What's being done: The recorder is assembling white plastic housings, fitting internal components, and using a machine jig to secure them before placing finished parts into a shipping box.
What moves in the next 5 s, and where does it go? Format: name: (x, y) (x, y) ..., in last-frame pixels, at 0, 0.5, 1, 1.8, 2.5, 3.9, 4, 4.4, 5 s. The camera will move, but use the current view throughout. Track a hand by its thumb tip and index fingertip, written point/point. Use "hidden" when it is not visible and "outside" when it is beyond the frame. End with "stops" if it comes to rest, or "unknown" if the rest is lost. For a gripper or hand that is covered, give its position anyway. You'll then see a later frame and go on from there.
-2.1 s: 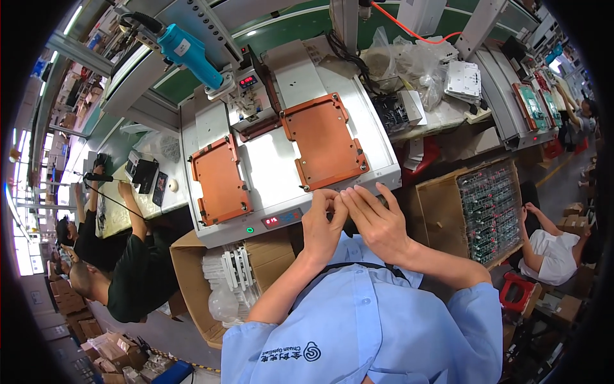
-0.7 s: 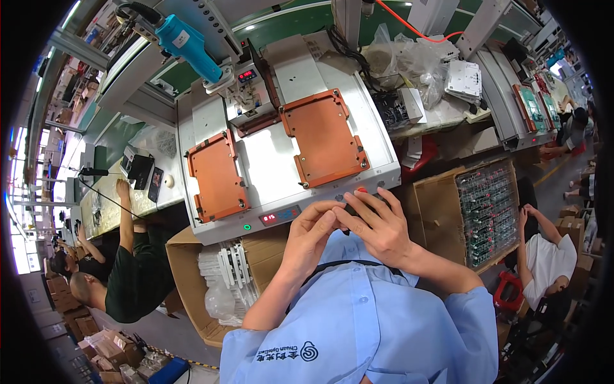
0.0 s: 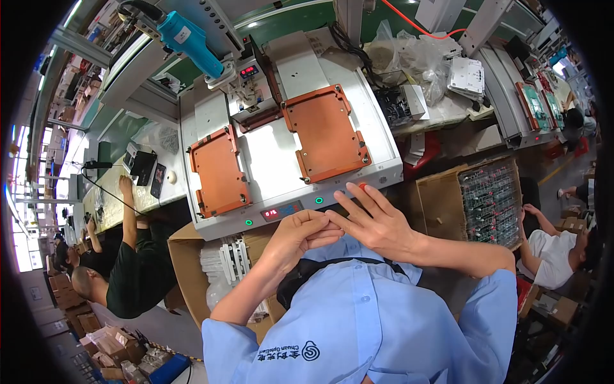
left hand: (322, 216)/(331, 218) (321, 231)/(327, 237) (321, 230)/(328, 235) (321, 219)/(325, 227) (326, 216)/(327, 223) (326, 221)/(325, 221) (323, 220)/(323, 220) (325, 215)/(330, 224) (330, 219)/(339, 207)
right hand: (357, 223)/(335, 210) (351, 242)/(334, 224) (351, 240)/(333, 224) (351, 236)/(333, 217) (353, 236)/(337, 216) (358, 230)/(338, 216) (357, 233)/(336, 221) (355, 230)/(336, 218) (358, 226)/(336, 211)

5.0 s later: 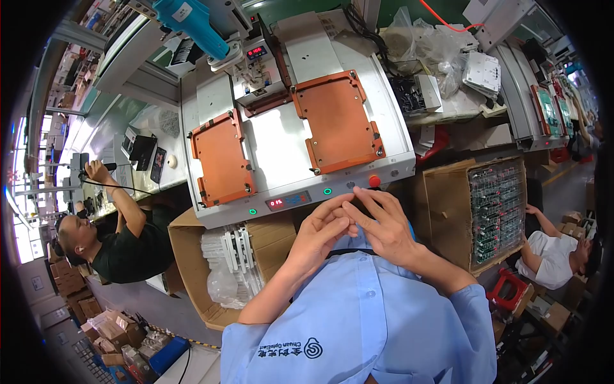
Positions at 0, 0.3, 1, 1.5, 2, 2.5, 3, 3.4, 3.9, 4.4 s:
left hand: (342, 216)/(351, 203) (333, 211)/(340, 209) (335, 215)/(334, 218) (327, 203)/(333, 209) (335, 207)/(344, 194) (338, 211)/(342, 205) (335, 216)/(338, 220) (340, 212)/(340, 214) (341, 207)/(341, 209) (333, 202)/(329, 203)
right hand: (369, 223)/(348, 207) (368, 215)/(349, 203) (362, 230)/(344, 210) (359, 219)/(347, 199) (354, 223)/(342, 204) (366, 220)/(350, 203) (367, 236)/(350, 214) (364, 233)/(350, 211) (364, 230)/(353, 216) (354, 208)/(355, 212)

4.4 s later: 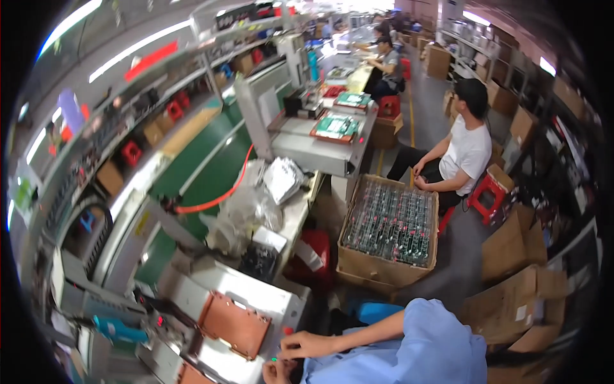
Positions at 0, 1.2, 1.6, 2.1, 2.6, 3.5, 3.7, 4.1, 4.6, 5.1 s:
left hand: (279, 362)/(281, 363) (267, 369)/(264, 359) (267, 374)/(269, 367) outside/(272, 380) outside/(274, 382) outside/(284, 383) outside outside outside outside
right hand: (282, 357)/(290, 356) (283, 373)/(267, 367) (296, 376)/(275, 372) (294, 383)/(271, 382) (296, 371)/(270, 380) (293, 382)/(287, 381) (288, 382)/(289, 382) outside outside outside

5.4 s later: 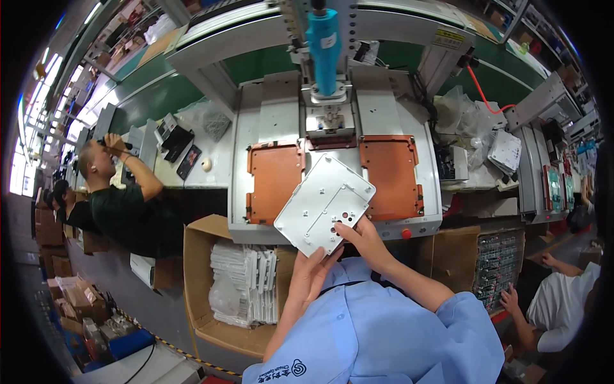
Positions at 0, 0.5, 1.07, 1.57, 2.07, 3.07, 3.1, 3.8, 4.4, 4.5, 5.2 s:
white finned housing: (324, 205) (324, 221) (292, 207) (321, 193) (355, 191) (371, 204) (371, 204) (384, 186) (391, 183) (389, 181) (383, 167)
small black connector component: hidden hidden hidden hidden (436, 150) (402, 201) (401, 201) (411, 193) (411, 182) (408, 180) (372, 185)
left hand: (321, 250)/(316, 230) (310, 232)/(294, 207) (300, 203)/(317, 186) (323, 198)/(337, 181) (372, 192)/(384, 176) (382, 190)/(393, 183) (382, 190)/(392, 182) (378, 187)/(361, 166) (382, 187)/(359, 159) (381, 185)/(361, 154) (360, 188)/(355, 170)
right hand: (342, 225)/(336, 212) (349, 220)/(342, 221) (444, 166)/(444, 165) (419, 163)/(423, 164) (431, 157)/(435, 155) (409, 200)/(402, 185) (408, 201)/(401, 186) (421, 204)/(416, 192) (420, 183)/(412, 181) (419, 180)/(410, 179) (387, 210)/(390, 192)

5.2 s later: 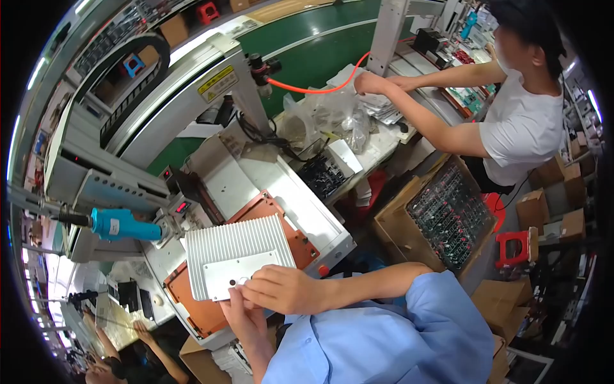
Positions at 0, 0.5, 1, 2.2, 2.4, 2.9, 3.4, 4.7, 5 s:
white finned housing: (240, 257) (251, 259) (259, 263) (270, 256) (274, 256) (269, 261) (276, 258) (283, 262) (283, 262)
small black connector component: (237, 283) (249, 285) (257, 288) (271, 282) (275, 280) (276, 282) (278, 281) (290, 284) (292, 284)
small white cover plate: (345, 157) (345, 157) (335, 154) (341, 145) (343, 141) (341, 151) stops
left hand: (231, 291)/(225, 272) (239, 282)/(232, 269) (252, 285)/(237, 273) (258, 279)/(250, 262) (261, 278)/(252, 262) (263, 280)/(257, 265) (266, 279)/(260, 264) (273, 283)/(266, 278) (274, 284)/(267, 282)
right hand: (259, 297)/(247, 288) (349, 142)/(352, 136) (334, 163)/(340, 143) (339, 152)/(348, 130) (338, 149)/(349, 127) (367, 128)/(368, 123) (357, 53)/(355, 53) (249, 111)/(248, 111) (237, 122)/(235, 121)

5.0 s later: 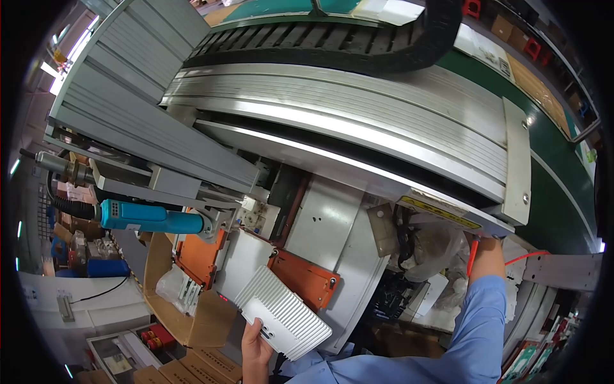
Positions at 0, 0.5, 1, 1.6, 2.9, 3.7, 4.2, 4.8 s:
white finned housing: (283, 312) (288, 315) (276, 314) (283, 306) (245, 298) (257, 302) (240, 302) (263, 288)
small black connector component: (266, 331) (270, 333) (266, 327) (262, 320) (225, 304) (237, 311) (220, 310) (251, 304)
small white cover plate: (432, 294) (432, 294) (432, 294) (432, 294) (432, 294) (459, 289) (443, 280) (247, 321)
left hand: (256, 320)/(258, 303) (263, 320)/(266, 303) (254, 316)/(260, 308) (254, 309)/(261, 294) (224, 307)/(229, 276) (229, 302)/(235, 279) (215, 301)/(219, 279) (242, 297)/(248, 272)
right hand: (411, 149)/(411, 146) (401, 139)/(402, 135) (464, 158)/(462, 152) (497, 171)/(500, 158) (431, 320)/(438, 317) (452, 284)/(473, 284) (434, 275)/(458, 271) (250, 330)/(267, 311)

